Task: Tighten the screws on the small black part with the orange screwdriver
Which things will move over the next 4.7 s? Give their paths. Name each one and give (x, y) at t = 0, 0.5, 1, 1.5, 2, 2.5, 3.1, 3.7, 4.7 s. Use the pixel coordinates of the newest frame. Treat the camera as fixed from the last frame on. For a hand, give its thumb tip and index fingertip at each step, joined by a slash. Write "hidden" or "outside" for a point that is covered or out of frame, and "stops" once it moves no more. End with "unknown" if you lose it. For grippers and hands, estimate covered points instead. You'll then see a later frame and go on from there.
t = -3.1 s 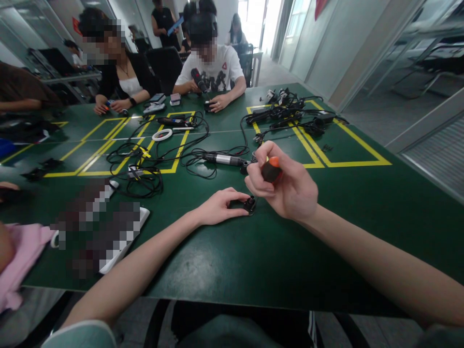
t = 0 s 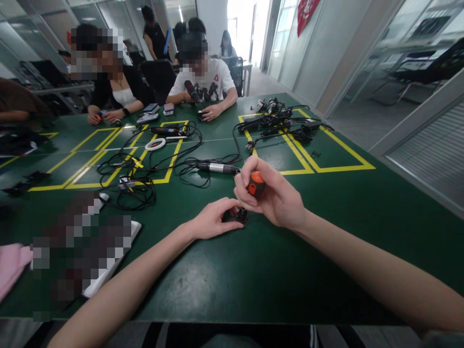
left hand: (244, 228)/(244, 212) (243, 226)/(243, 216) (244, 224)/(246, 209) (237, 214)/(247, 210) stops
right hand: (258, 162)/(250, 186) (273, 159)/(251, 190) (266, 156)/(251, 183) (261, 156)/(246, 184) (258, 158)/(246, 187) (268, 147)/(251, 181) (270, 152)/(252, 188) (267, 154)/(250, 180) (260, 156)/(249, 187)

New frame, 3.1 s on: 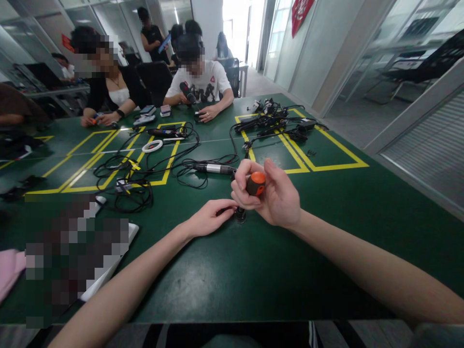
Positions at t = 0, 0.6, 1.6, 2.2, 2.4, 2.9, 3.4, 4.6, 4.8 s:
left hand: (235, 211)/(243, 212) (235, 212)/(244, 208) (234, 212)/(243, 211) (235, 223)/(243, 207) stops
right hand: (263, 153)/(246, 188) (260, 154)/(245, 181) (253, 156)/(244, 187) (257, 150)/(246, 188) (265, 151)/(247, 182) (265, 149)/(249, 186) (262, 152)/(249, 187) (255, 168)/(249, 186) (258, 158)/(247, 199)

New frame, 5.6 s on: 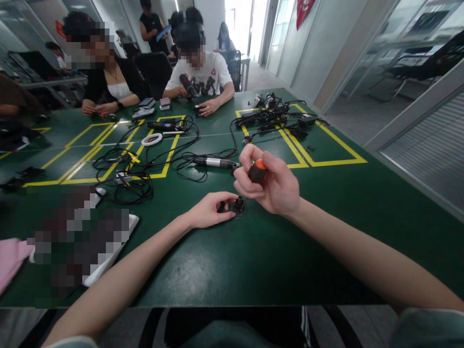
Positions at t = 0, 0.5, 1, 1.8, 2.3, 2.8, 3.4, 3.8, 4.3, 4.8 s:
right hand: (260, 145)/(249, 171) (265, 138)/(250, 178) (265, 141)/(254, 180) (256, 159)/(252, 169) (260, 148)/(245, 171) (251, 156)/(248, 167) (254, 154)/(243, 175) (267, 152)/(243, 173) (254, 158)/(245, 175) (255, 157)/(241, 178)

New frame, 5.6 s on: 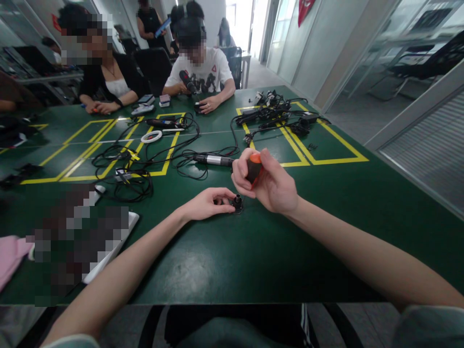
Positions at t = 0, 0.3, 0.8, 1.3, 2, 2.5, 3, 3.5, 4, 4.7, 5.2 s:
right hand: (262, 144)/(247, 175) (264, 139)/(247, 181) (258, 145)/(246, 165) (256, 149)/(247, 168) (269, 137)/(249, 170) (270, 140)/(255, 169) (267, 147)/(250, 167) (262, 145)/(248, 167) (260, 146)/(249, 171) (273, 135)/(251, 175) (278, 134)/(251, 177)

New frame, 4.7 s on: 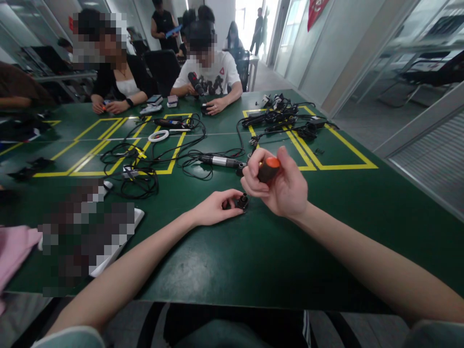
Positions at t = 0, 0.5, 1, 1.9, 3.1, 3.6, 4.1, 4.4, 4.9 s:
orange and black screwdriver: (267, 171) (267, 174) (265, 174) (263, 171) (262, 171) (250, 180) (240, 190) (240, 191) (245, 192)
small black plastic part: (237, 202) (236, 201) (236, 202) (235, 202) (237, 202) (226, 196) stops
left hand: (244, 213)/(245, 201) (244, 212)/(245, 202) (243, 213)/(244, 201) (243, 213)/(245, 199) (244, 213)/(246, 200) (229, 191)/(228, 197) (230, 193)/(229, 201) (230, 197)/(231, 203) (230, 201)/(227, 202)
right hand: (282, 137)/(257, 177) (287, 137)/(257, 179) (282, 140)/(256, 178) (276, 138)/(254, 180) (271, 159)/(255, 174) (237, 189)/(238, 180) (230, 200)/(233, 197) (235, 203)/(235, 197) (243, 203)/(237, 197)

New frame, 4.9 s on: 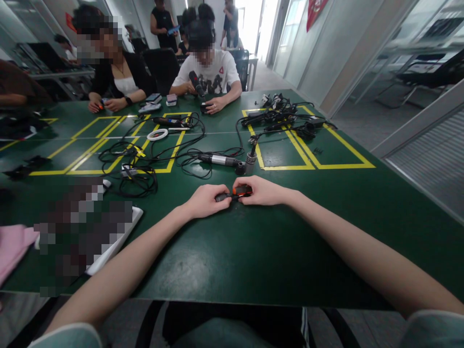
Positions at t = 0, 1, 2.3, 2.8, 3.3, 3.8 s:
orange and black screwdriver: (244, 191) (249, 181) (250, 182) (246, 184) (257, 165) (257, 175)
small black plastic part: (227, 197) (232, 198) (240, 196) (227, 197) stops
left hand: (229, 200)/(227, 201) (242, 207)/(239, 193) (214, 185)/(214, 186) (235, 208)/(234, 194) (234, 210)/(238, 195) (238, 211)/(233, 197)
right hand: (242, 202)/(236, 196) (239, 192)/(240, 189) (238, 196)/(240, 192) (234, 201)/(236, 194) (241, 161)/(242, 165) (246, 175)/(239, 162)

